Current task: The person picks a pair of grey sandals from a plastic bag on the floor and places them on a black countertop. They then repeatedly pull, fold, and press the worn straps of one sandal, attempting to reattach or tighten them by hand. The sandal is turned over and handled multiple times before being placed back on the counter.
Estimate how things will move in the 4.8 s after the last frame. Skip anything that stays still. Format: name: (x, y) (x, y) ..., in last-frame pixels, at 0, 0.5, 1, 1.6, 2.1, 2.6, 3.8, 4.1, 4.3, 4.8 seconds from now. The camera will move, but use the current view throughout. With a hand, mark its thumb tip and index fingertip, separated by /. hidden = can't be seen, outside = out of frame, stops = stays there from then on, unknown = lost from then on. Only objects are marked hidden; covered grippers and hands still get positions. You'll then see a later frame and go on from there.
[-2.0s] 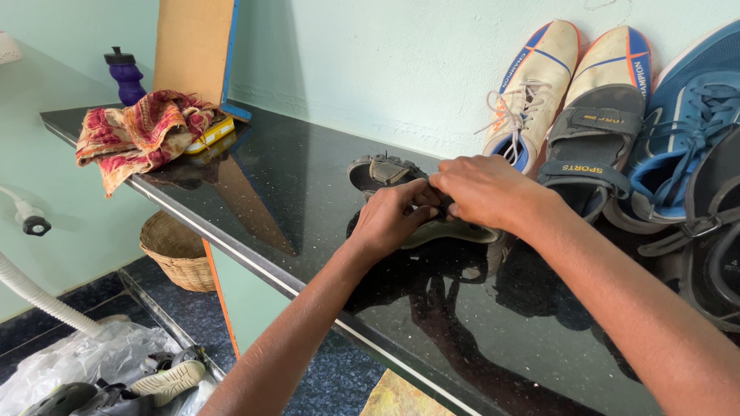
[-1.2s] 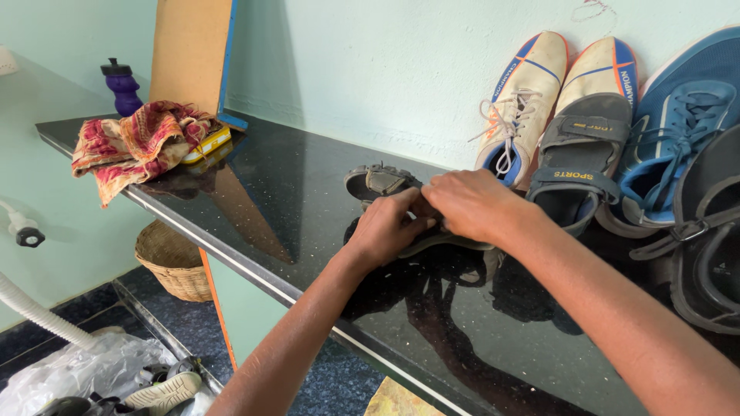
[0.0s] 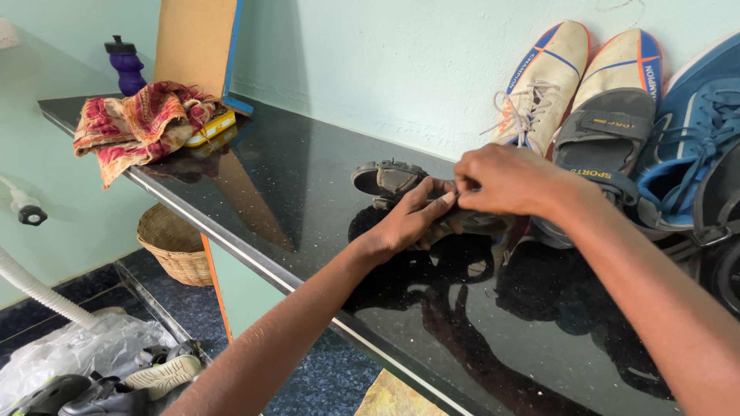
grey sandal with worn olive straps: (432, 203) (433, 203) (424, 198) (397, 179) (400, 176) (395, 180) (409, 213) (418, 215) stops
left hand: (452, 195)/(456, 194) (428, 169)/(468, 205) (427, 164)/(458, 199) (421, 185)/(412, 137) (418, 167)/(407, 132) (407, 162)/(400, 131) (378, 157)/(384, 156) (368, 162)/(373, 158) (376, 170)/(376, 161) (391, 201)/(369, 176)
right hand: (468, 205)/(477, 199) (479, 157)/(485, 144) (479, 118)/(491, 104) (416, 239)/(421, 230) (428, 215)/(441, 178) (431, 207)/(434, 189) (416, 208)/(426, 191) (435, 183)/(450, 171) (443, 188)/(457, 163) (441, 214)/(453, 186)

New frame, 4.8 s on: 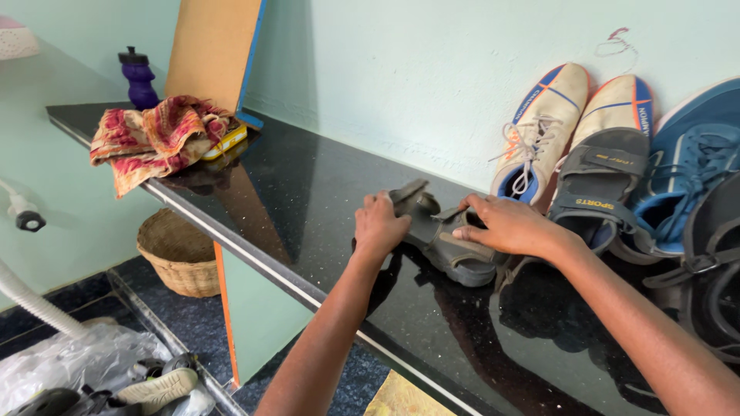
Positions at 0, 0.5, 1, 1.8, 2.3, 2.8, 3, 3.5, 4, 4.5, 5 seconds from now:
grey sandal with worn olive straps: (434, 237) (445, 254) (450, 257) (449, 268) (461, 273) stops
left hand: (406, 220)/(385, 195) (426, 204)/(402, 206) (400, 174)/(408, 215) (423, 186)/(410, 191) (429, 215)/(429, 217) (454, 218)/(452, 217) (438, 221)/(442, 226) (436, 231)/(447, 228) stops
right hand: (456, 234)/(467, 208) (471, 213)/(483, 212) (425, 211)/(423, 183) (439, 195)/(446, 200) (473, 190)/(481, 197) (480, 189)/(487, 187) (474, 189)/(484, 183) (458, 196)/(458, 195) (449, 198)/(450, 204) (445, 202)/(447, 209) (443, 202)/(446, 210)

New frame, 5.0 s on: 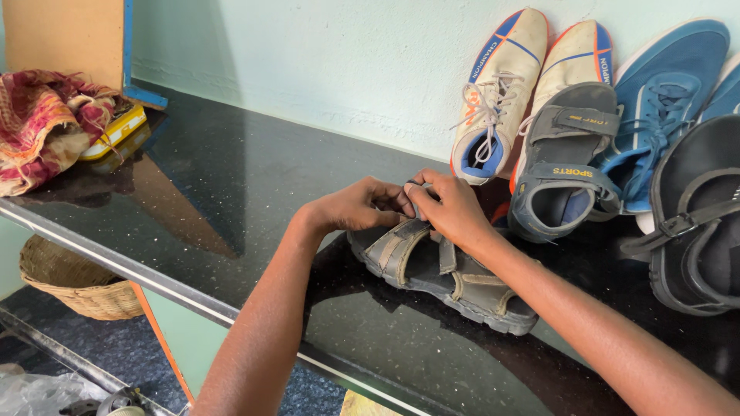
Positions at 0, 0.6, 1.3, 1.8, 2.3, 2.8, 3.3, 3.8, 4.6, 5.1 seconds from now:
grey sandal with worn olive straps: (439, 272) (441, 270) (439, 274) (423, 260) (420, 260) (420, 262) (421, 266) stops
left hand: (399, 224)/(410, 217) (403, 226)/(407, 220) (418, 224)/(420, 215) (388, 191)/(387, 188) (381, 208)/(383, 203) (376, 200)/(382, 194) (376, 202)/(382, 193) (377, 202)/(384, 193) (379, 204)/(383, 195) (375, 207)/(380, 201)
right hand: (407, 188)/(410, 195) (410, 190)/(415, 200) (410, 186)/(416, 183) (398, 187)/(404, 194) (400, 187)/(398, 200) (393, 201)/(389, 193) (386, 217)/(385, 212) stops

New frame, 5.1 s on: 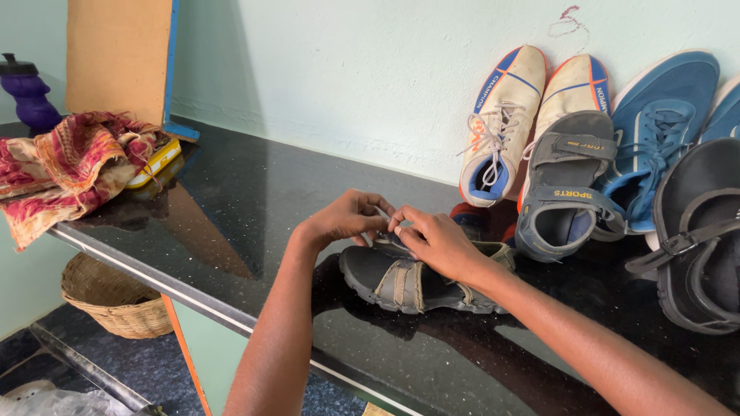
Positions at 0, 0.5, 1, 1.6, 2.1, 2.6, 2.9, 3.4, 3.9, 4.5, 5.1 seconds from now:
right hand: (397, 232)/(394, 228) (399, 233)/(396, 230) (397, 231)/(398, 229) (398, 231)/(398, 231) (398, 230)/(397, 229) (399, 230)/(397, 227) (397, 228)/(397, 226) (399, 226)/(398, 223) (400, 223)/(399, 216) stops

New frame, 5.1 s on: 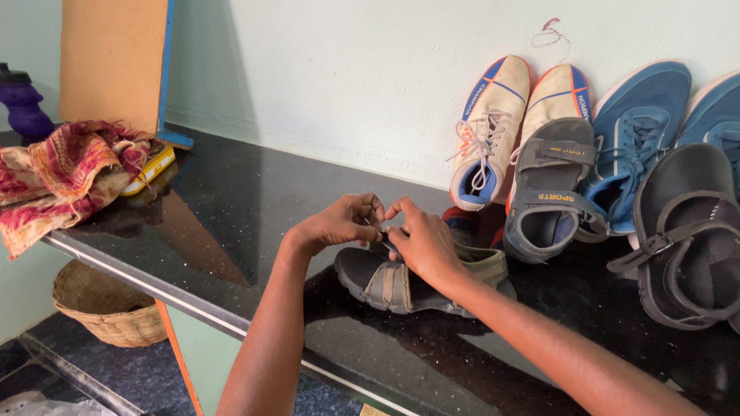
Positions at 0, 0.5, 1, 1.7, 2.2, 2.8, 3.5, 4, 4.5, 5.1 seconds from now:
left hand: (375, 238)/(379, 223) (380, 236)/(378, 222) (375, 234)/(376, 223) (376, 234)/(380, 232) (374, 222)/(373, 202) (378, 223)/(372, 202) (378, 223)/(373, 203) (378, 223)/(373, 207) (377, 225)/(371, 213) (377, 224)/(375, 207)
right hand: (389, 228)/(391, 217) (386, 239)/(386, 226) (389, 239)/(391, 234) (380, 239)/(387, 239) (377, 239)/(387, 234) (378, 241)/(387, 227) stops

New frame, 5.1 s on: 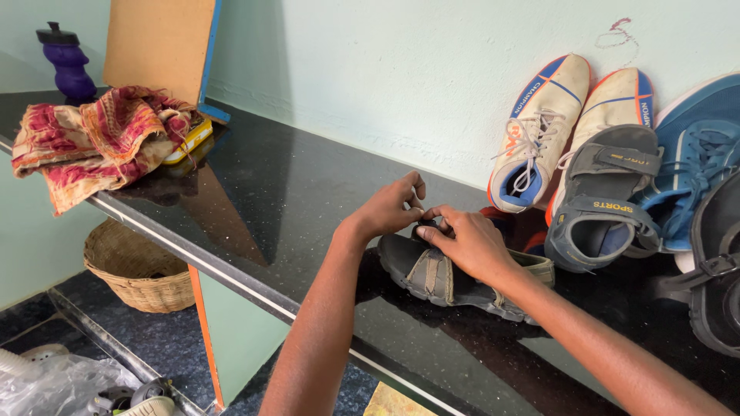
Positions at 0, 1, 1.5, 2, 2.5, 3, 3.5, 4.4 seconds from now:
left hand: (418, 213)/(418, 196) (422, 219)/(417, 203) (424, 216)/(414, 203) (427, 216)/(414, 208) stops

